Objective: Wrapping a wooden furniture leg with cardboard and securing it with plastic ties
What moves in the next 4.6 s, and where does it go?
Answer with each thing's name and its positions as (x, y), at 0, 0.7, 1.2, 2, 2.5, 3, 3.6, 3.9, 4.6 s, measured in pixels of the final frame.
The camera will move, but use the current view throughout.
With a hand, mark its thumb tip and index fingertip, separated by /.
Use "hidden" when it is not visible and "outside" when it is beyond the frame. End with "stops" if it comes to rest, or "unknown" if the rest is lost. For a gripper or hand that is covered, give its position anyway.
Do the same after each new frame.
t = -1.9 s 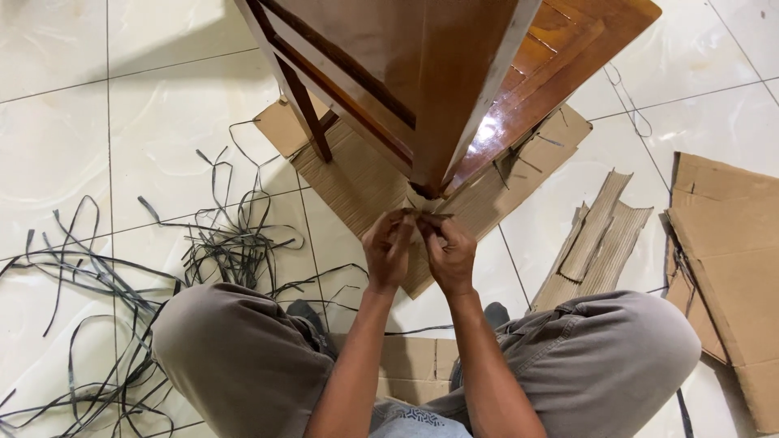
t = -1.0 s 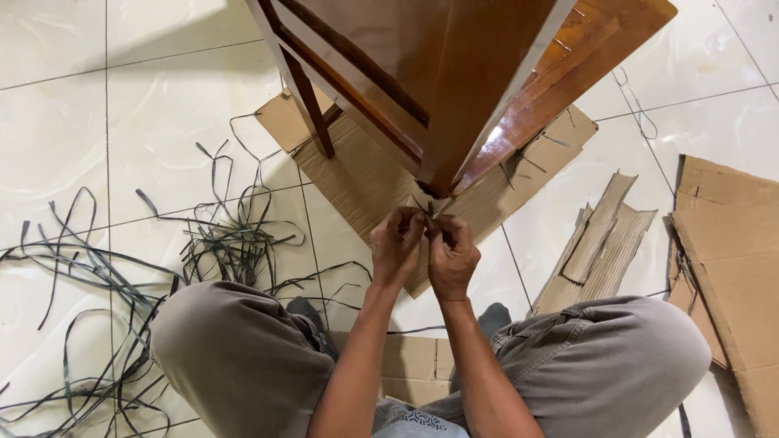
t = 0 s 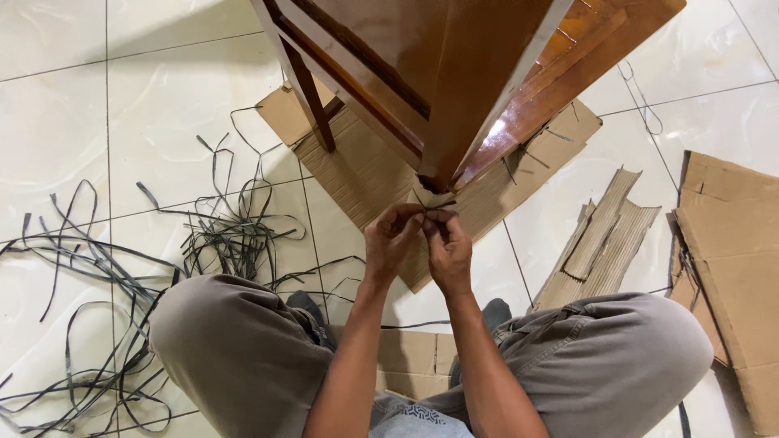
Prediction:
left hand: (420, 219)/(423, 213) (418, 220)/(421, 215) (409, 208)/(411, 205) (406, 206)/(407, 193) (413, 217)/(409, 183) (408, 222)/(405, 183) (405, 259)/(405, 254) (395, 280)/(395, 279) (280, 304)/(279, 299)
right hand: (430, 221)/(423, 217) (429, 221)/(424, 218) (442, 218)/(442, 219) (450, 222)/(453, 211) (428, 229)/(441, 204) (425, 231)/(444, 205) (403, 277)/(402, 278) (393, 300)/(391, 301) (347, 329)/(349, 320)

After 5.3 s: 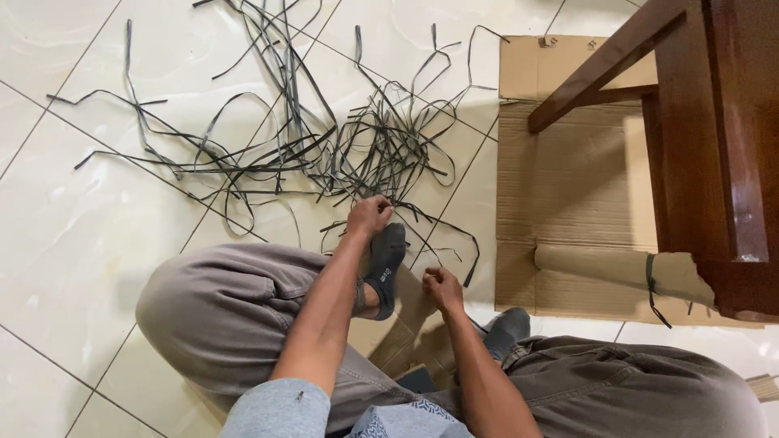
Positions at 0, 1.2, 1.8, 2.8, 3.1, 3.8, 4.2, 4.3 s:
black plastic tie: hidden (356, 168) (414, 129) (449, 205) (440, 210) (479, 212) (530, 258) (535, 273)
left hand: (389, 209)/(388, 208) (357, 169)/(355, 161) (409, 134)/(409, 128) (441, 179)/(437, 175) (427, 180)/(422, 180) (488, 221)/(483, 213) (538, 245)/(540, 221) (549, 256)/(558, 222)
right hand: (424, 279)/(425, 271) (426, 278)/(425, 271) (429, 270)/(429, 264) (463, 229)/(459, 236) (456, 235)/(453, 239) (481, 229)/(479, 221) (529, 273)/(518, 275) (540, 285)/(530, 287)

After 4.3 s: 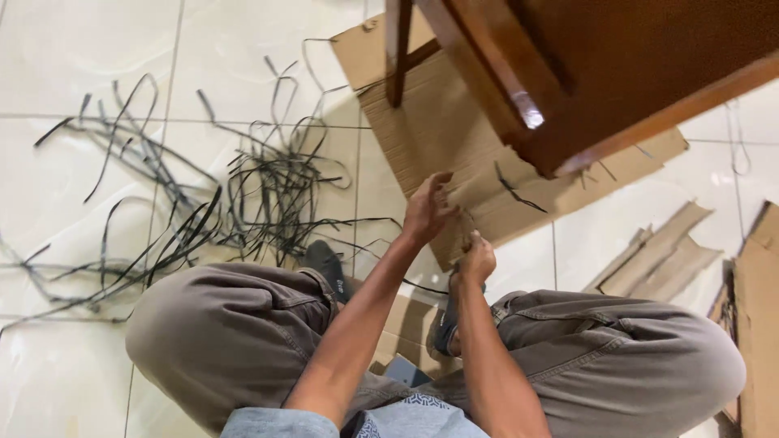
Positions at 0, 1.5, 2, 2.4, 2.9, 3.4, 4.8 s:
black plastic tie: (466, 223) (469, 170) (477, 166) (475, 171) (466, 172) (469, 188) (474, 213)
left hand: (457, 205)/(449, 173) (469, 168)/(474, 156) (475, 175)/(473, 160) (480, 172)/(478, 171) (474, 172)/(470, 173) (462, 186)/(461, 194) (473, 220)/(472, 218)
right hand: (476, 230)/(469, 236) (498, 183)/(494, 185) (499, 188)/(496, 191) (495, 190)/(494, 186) (490, 203)/(497, 193) (511, 202)/(510, 203) (477, 231)/(469, 238)

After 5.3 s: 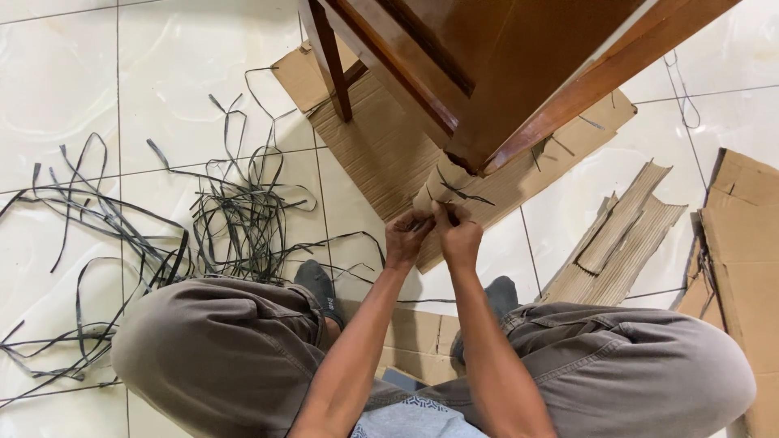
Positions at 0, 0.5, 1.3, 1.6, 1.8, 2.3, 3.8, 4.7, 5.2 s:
left hand: (434, 221)/(431, 217) (431, 224)/(431, 216) (420, 213)/(420, 209) (421, 205)/(419, 202) (413, 187)/(421, 197) (429, 195)/(430, 200) (422, 194)/(421, 197) stops
right hand: (435, 204)/(440, 210) (436, 203)/(437, 208) (429, 207)/(426, 203) (426, 207)/(424, 205) (431, 206)/(429, 206) (436, 205)/(437, 205) (454, 198)/(458, 204) (477, 194)/(471, 201) (474, 195)/(473, 200)

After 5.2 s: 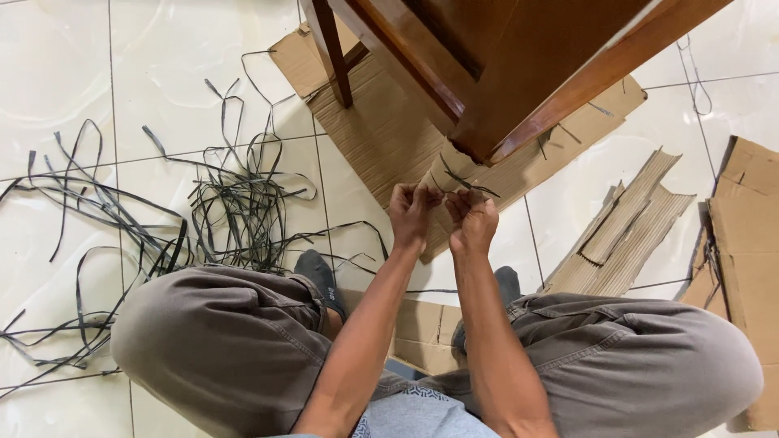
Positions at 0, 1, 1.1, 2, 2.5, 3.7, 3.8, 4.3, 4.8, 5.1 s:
left hand: (421, 184)/(423, 188) (418, 183)/(421, 187) (418, 184)/(420, 188) (419, 185)/(421, 189) (421, 185)/(419, 186) (436, 194)/(435, 195) (436, 193)/(436, 194) (440, 191)/(443, 191) stops
right hand: (475, 188)/(474, 193) (464, 193)/(469, 192) (463, 192)/(468, 191) (465, 191)/(466, 195) (465, 192)/(467, 196) (462, 190)/(463, 195) (460, 189)/(462, 195) (449, 206)/(445, 202) (446, 204)/(445, 208) (447, 204)/(446, 210)

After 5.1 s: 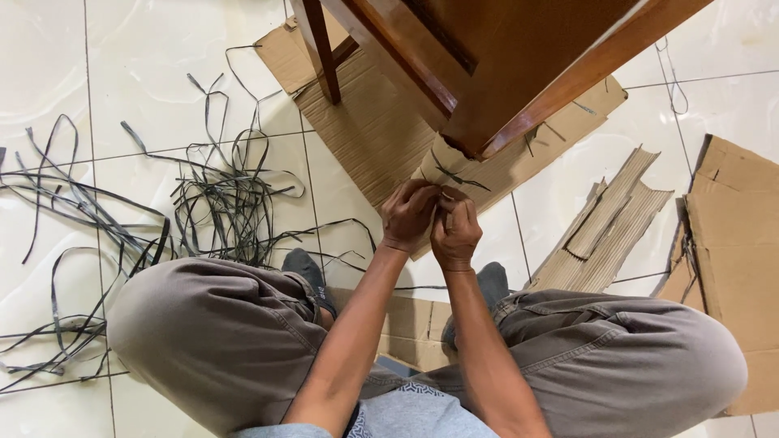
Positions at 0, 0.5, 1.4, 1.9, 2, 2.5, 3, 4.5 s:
right hand: (441, 201)/(441, 207) (446, 201)/(446, 201) (444, 194)/(448, 199) (442, 198)/(439, 196) (442, 198)/(439, 194) (443, 200)/(440, 198) (442, 200)/(441, 199) (456, 205)/(456, 202)

